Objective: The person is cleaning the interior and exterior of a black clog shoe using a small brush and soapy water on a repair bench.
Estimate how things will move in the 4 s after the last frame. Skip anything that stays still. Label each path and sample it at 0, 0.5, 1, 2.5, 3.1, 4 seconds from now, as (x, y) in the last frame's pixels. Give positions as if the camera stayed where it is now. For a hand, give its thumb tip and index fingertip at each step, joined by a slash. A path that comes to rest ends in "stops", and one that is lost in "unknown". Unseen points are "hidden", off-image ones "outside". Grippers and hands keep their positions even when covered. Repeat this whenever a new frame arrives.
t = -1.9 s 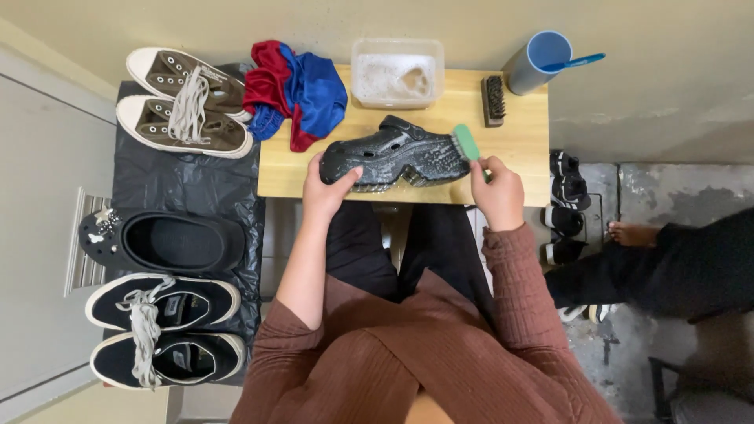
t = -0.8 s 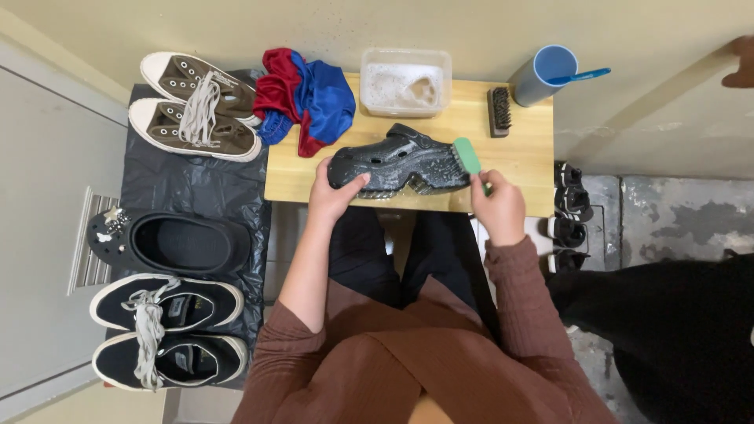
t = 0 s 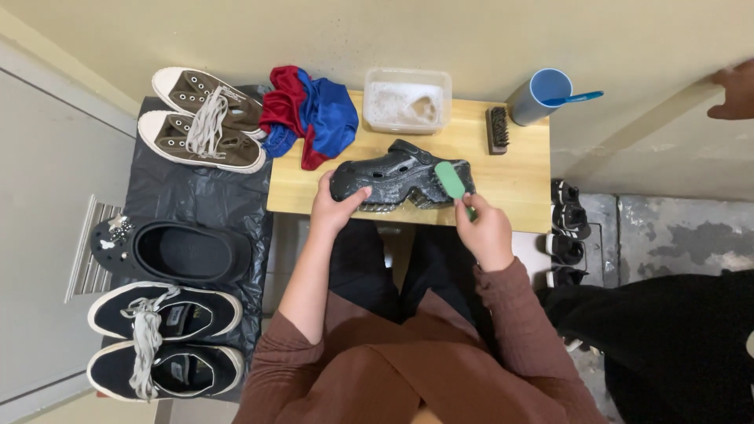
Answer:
green scrub brush: (457, 190) (485, 180) (462, 193) (453, 192) (466, 181) (469, 182)
right hand: (457, 204)/(459, 206) (487, 191)/(487, 196) (458, 206)/(461, 209) (449, 205)/(452, 207) (469, 192)/(472, 196) (467, 191)/(471, 194)

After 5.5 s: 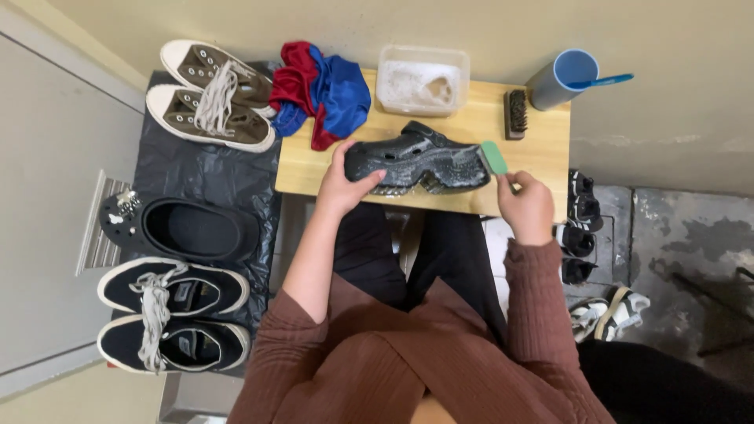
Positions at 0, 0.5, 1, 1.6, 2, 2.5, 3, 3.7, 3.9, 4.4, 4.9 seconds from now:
black platform clog: (417, 163) (416, 162) (415, 161) (414, 160) (418, 159) (418, 160) (417, 160) (416, 162) (416, 161) (409, 147) (411, 146)
green scrub brush: (500, 167) (449, 182) (485, 180) (480, 151) (500, 156) (498, 175) (503, 184) (509, 174) (499, 174) (497, 148) (505, 135)
left hand: (384, 173)/(352, 138) (391, 173)/(357, 138) (390, 171)/(356, 135) (389, 170)/(356, 136) (389, 169)/(356, 135) (388, 169)/(356, 136) (389, 170)/(356, 136) (380, 179)/(356, 136) (378, 193)/(357, 133) (371, 180)/(346, 128) (368, 168)/(344, 120)
right hand: (502, 178)/(505, 181) (448, 198)/(452, 199) (489, 192)/(490, 196) (477, 159)/(478, 164) (495, 166)/(498, 169) (503, 186)/(501, 193) (511, 194)/(511, 203) (517, 183)/(514, 191) (505, 178)/(488, 184) (501, 156)/(489, 164) (510, 141)/(496, 155)

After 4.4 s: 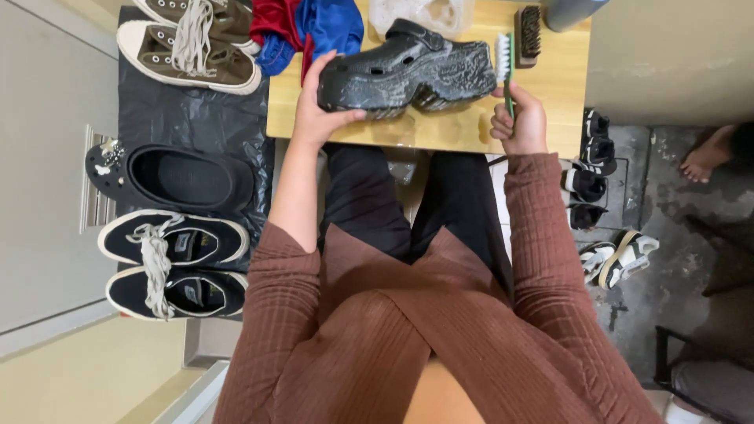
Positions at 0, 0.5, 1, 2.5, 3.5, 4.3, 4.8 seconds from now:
black platform clog: (406, 73) (408, 72) (402, 92) (407, 96) stops
green scrub brush: (505, 73) (515, 55) (493, 52) (487, 105) (491, 77) (451, 113) (450, 141)
left hand: (365, 114)/(334, 53) (361, 99)/(332, 44) (349, 73)/(345, 79) (366, 76)/(338, 71) (368, 79)/(341, 71) stops
right hand: (510, 82)/(497, 93) (520, 62)/(504, 79) (503, 59)/(491, 71) (481, 120)/(480, 122) (491, 88)/(491, 91) (453, 140)/(452, 114) (455, 166)/(453, 144)

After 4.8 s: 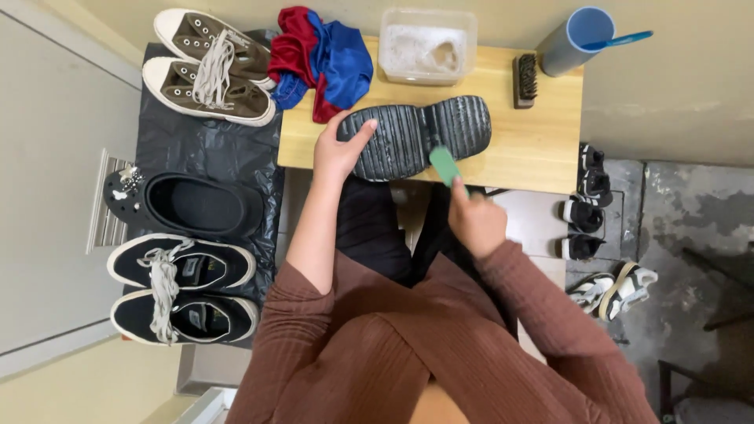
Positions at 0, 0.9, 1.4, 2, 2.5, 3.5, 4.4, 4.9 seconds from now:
green scrub brush: (452, 177) (428, 137) (423, 126) (417, 171) (411, 180) (403, 195) (401, 180) (431, 196)
right hand: (457, 200)/(456, 180) (426, 152)/(427, 152) (419, 146)/(423, 136) (418, 194)/(420, 175) (413, 203)/(415, 186) (406, 218)/(409, 200) (408, 203)/(407, 185) (436, 212)/(437, 204)

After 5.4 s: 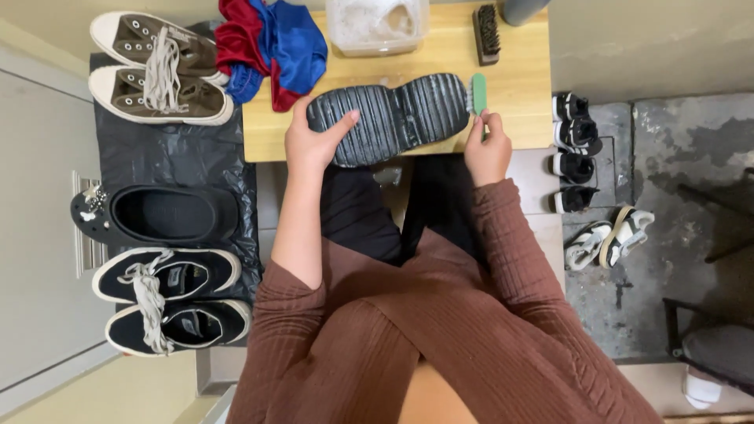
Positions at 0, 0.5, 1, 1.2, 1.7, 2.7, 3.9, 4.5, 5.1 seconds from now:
green scrub brush: (481, 106) (446, 141) (458, 91) (461, 76) (454, 139) (419, 133) (435, 148) (478, 100) (478, 125)
right hand: (479, 119)/(479, 121) (444, 155)/(445, 162) (455, 106)/(455, 109) (466, 87)/(466, 90) (451, 154)/(453, 156) (423, 153)/(423, 143) (444, 162)/(447, 163) (479, 113)/(476, 121) (476, 145)/(475, 145)

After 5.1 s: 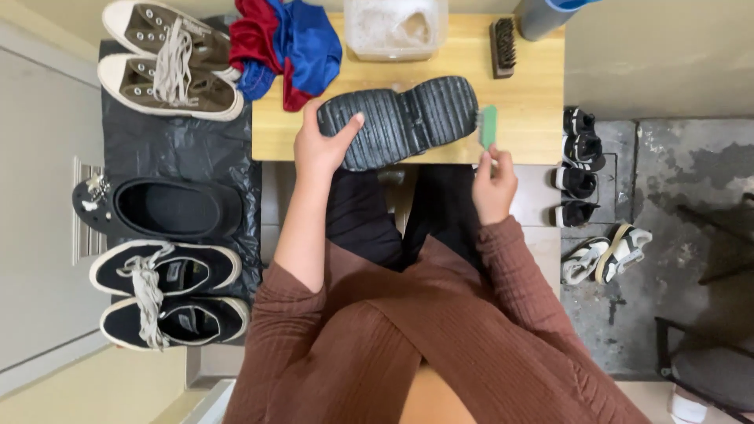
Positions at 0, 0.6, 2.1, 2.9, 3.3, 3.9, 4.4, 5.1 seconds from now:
green scrub brush: (489, 139) (497, 103) (470, 89) (430, 110) (415, 130) (471, 132) (443, 117) (444, 118)
left hand: (363, 118)/(325, 103) (360, 128)/(316, 102) (349, 115)/(322, 101) (354, 113)/(321, 109) (353, 113)/(320, 111) stops
right hand: (485, 158)/(484, 158) (493, 108)/(498, 113) (465, 80)/(484, 108) (427, 134)/(430, 123) (419, 151)/(419, 141) (466, 150)/(465, 150) (449, 132)/(450, 133) (449, 132)/(451, 138)

